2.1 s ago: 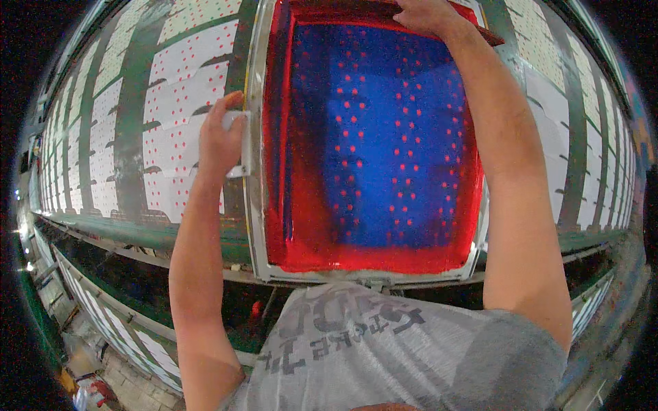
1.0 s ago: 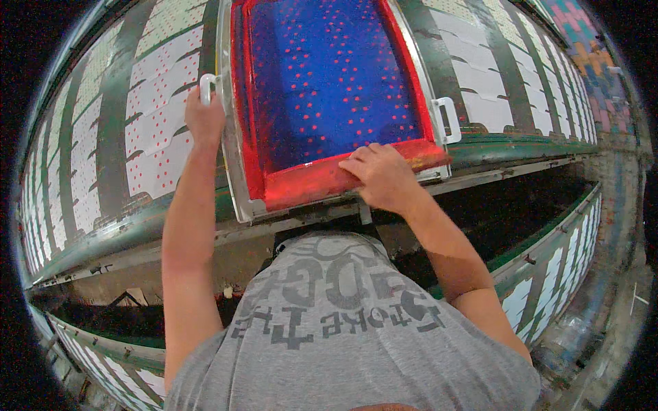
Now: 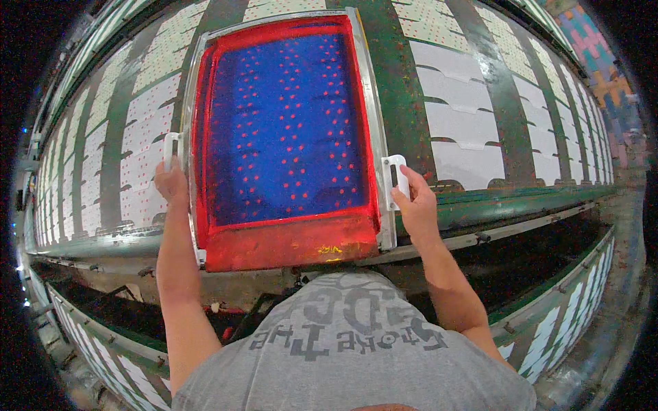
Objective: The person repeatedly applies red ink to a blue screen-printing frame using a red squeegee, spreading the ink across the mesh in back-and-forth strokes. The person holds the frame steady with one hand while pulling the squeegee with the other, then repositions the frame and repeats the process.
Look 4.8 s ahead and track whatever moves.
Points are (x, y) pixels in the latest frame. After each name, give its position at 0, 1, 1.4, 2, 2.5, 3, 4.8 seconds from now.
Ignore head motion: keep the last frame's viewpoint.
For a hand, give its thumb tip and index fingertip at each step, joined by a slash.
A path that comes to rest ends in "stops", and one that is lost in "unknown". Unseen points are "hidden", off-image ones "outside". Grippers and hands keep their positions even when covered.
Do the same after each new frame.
blue mesh screen-printing frame: (286, 128) (393, 111) (452, 119) (460, 123) (445, 122) stops
red squeegee: (291, 242) (291, 242) (291, 242) (291, 242) (445, 219) (461, 209) (424, 36)
left hand: (172, 156)/(161, 161) (244, 120)/(239, 124) (333, 120)/(315, 122) (353, 124)/(340, 125) (350, 131)/(341, 129) (361, 127)/(345, 113) (361, 146)/(346, 127)
right hand: (391, 192)/(399, 171) (483, 170)/(484, 158) (516, 177)/(515, 167) (522, 181)/(521, 171) (483, 237)/(481, 222) (483, 213)/(472, 201) (438, 37)/(426, 28)

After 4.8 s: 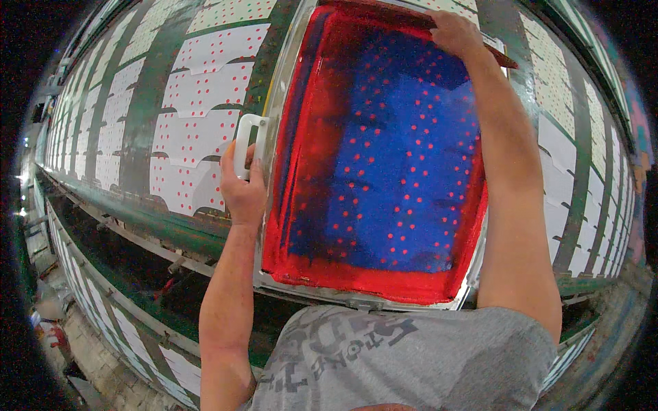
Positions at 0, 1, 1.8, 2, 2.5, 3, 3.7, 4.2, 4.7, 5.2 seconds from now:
blue mesh screen-printing frame: (389, 149) (395, 149) (395, 147) (386, 136) (402, 155) (415, 159) (534, 203) (544, 208) (544, 213) (533, 204)
red squeegee: (422, 26) (394, 198) (369, 282) (375, 287) (376, 287) (376, 287) (376, 287) (376, 287) (376, 287) (503, 284)
left hand: (254, 163)/(236, 141) (261, 144)/(247, 125) (250, 128)/(238, 116) (243, 126)/(228, 120) (236, 128)/(223, 126) (231, 130)/(220, 131) (429, 161)/(408, 156) (470, 184)/(458, 183) stops
right hand: (435, 28)/(423, 14) (411, 204)/(396, 190) (361, 308)/(369, 284) (401, 313)/(408, 301) (472, 260)/(485, 241) (486, 276)/(496, 257) (553, 266)/(556, 256) (559, 265)/(561, 256) (557, 270)/(564, 259) (518, 304)/(521, 295)

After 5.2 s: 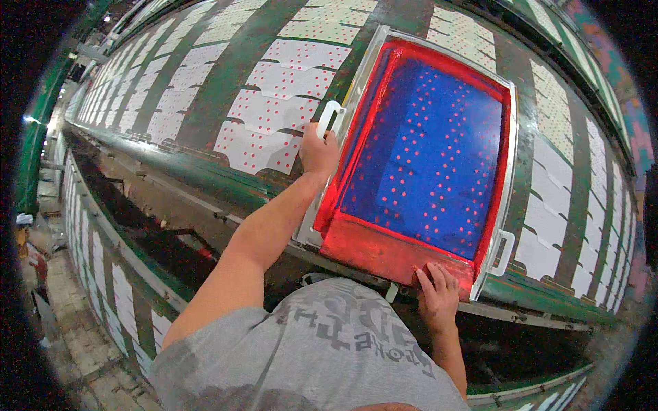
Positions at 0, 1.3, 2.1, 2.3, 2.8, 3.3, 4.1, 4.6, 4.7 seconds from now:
blue mesh screen-printing frame: (427, 159) (427, 173) (425, 156) stops
red squeegee: (398, 257) (407, 266) (454, 92) (456, 73) (458, 69) (446, 134) (413, 241) (404, 265) (405, 264)
left hand: (330, 132)/(321, 127) (331, 131)/(321, 117) (324, 141)/(313, 124) (322, 142)/(311, 124) (322, 144)/(310, 127) (324, 136)/(314, 122) (333, 127)/(324, 112) (323, 122)/(314, 112) (320, 120)/(312, 114)
right hand: (423, 289)/(420, 271) (412, 272)/(409, 254) (459, 96)/(451, 85) (463, 78)/(454, 66) (467, 77)/(462, 70) (458, 137)/(446, 125) (423, 249)/(413, 237) (408, 289)/(402, 266) (414, 294)/(410, 273)

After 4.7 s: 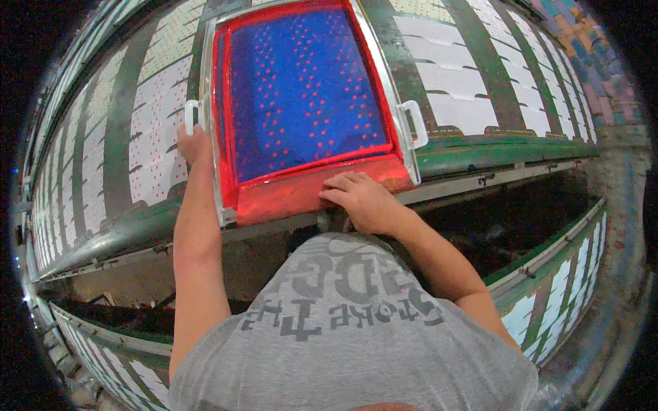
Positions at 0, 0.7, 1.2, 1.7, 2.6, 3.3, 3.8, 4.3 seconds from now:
blue mesh screen-printing frame: (303, 98) (304, 92) (309, 83) (396, 66) (453, 80) (431, 87) (440, 81) (441, 77)
red squeegee: (324, 190) (325, 193) (325, 193) (325, 193) (325, 193) (459, 173) (473, 154) (474, 143)
left hand: (195, 125)/(188, 124) (190, 129)/(182, 135) (186, 128)/(180, 134) (261, 84)/(254, 89) (346, 84)/(337, 88) (348, 71)/(336, 67) (357, 65)/(348, 58) (353, 60)/(350, 58)
right hand: (347, 210)/(325, 192) (409, 135)/(411, 117) (422, 122)/(421, 105) (483, 114)/(481, 104) (513, 128)/(511, 119) (497, 174)/(488, 159) (485, 157)/(473, 147) (480, 147)/(470, 133)

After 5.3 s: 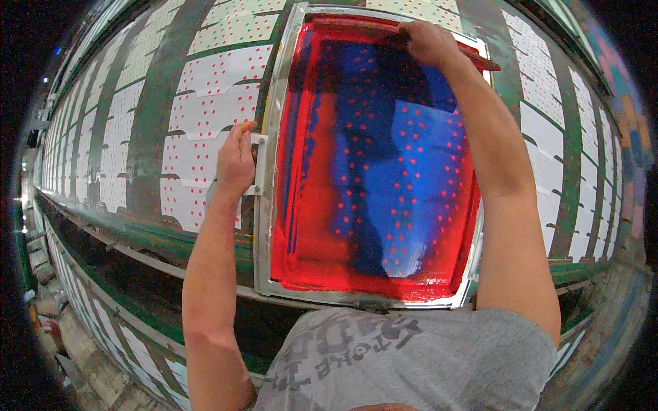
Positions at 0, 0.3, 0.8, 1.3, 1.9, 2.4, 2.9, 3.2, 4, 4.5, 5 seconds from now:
blue mesh screen-printing frame: (382, 156) (377, 156) (376, 161) (384, 155) (392, 165) (383, 151) (365, 143) (394, 167) (474, 179) (531, 197) (535, 203)
red squeegee: (406, 36) (406, 34) (408, 77) (396, 220) (388, 275) (384, 299) stops
left hand: (246, 132)/(253, 125) (245, 133)/(252, 126) (246, 127)/(251, 119) (258, 117)/(256, 107) (259, 147)/(251, 137) (244, 146)/(234, 141) (235, 147)/(222, 149) (234, 150)/(223, 153) (300, 141)/(285, 136) (439, 177)/(424, 171) (455, 186)/(443, 181)
right hand: (413, 40)/(401, 31) (414, 38)/(403, 27) (415, 81)/(403, 69) (404, 224)/(392, 212) (389, 279)/(379, 265) (381, 309)/(370, 294) (451, 287)/(461, 276) (474, 262)/(489, 239) (529, 257)/(538, 241) (556, 257)/(560, 245) (558, 259)/(562, 248)

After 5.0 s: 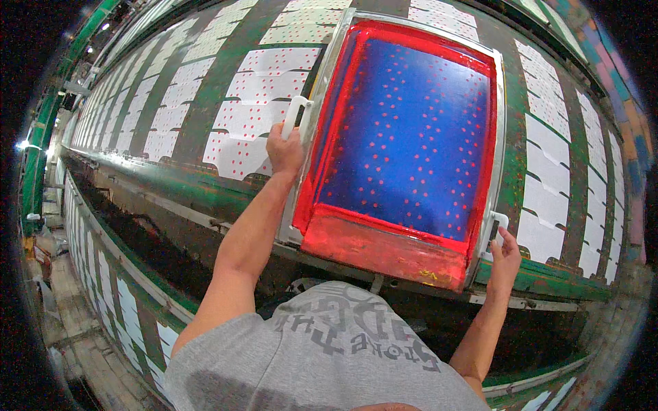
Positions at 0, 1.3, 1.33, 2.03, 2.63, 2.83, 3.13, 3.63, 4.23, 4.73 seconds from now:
red squeegee: (383, 250) (407, 243) (406, 243) (414, 216) (430, 80) (432, 61) (433, 55) (429, 101) (403, 229) (385, 244)
left hand: (297, 127)/(289, 126) (322, 101)/(320, 94) (320, 101)/(321, 95) (313, 101)/(319, 92) (306, 108)/(311, 99) (305, 109)/(310, 100) (303, 111)/(308, 101) (304, 105)/(309, 97) (314, 99)/(317, 89) (303, 121)/(292, 116)
right hand: (493, 243)/(501, 228) (413, 250)/(401, 230) (414, 255)/(402, 235) (417, 218)/(407, 197) (433, 80)/(425, 70) (435, 63)/(428, 55) (439, 57)/(430, 48) (436, 99)/(428, 91) (408, 238)/(397, 221) (374, 271)/(382, 243)

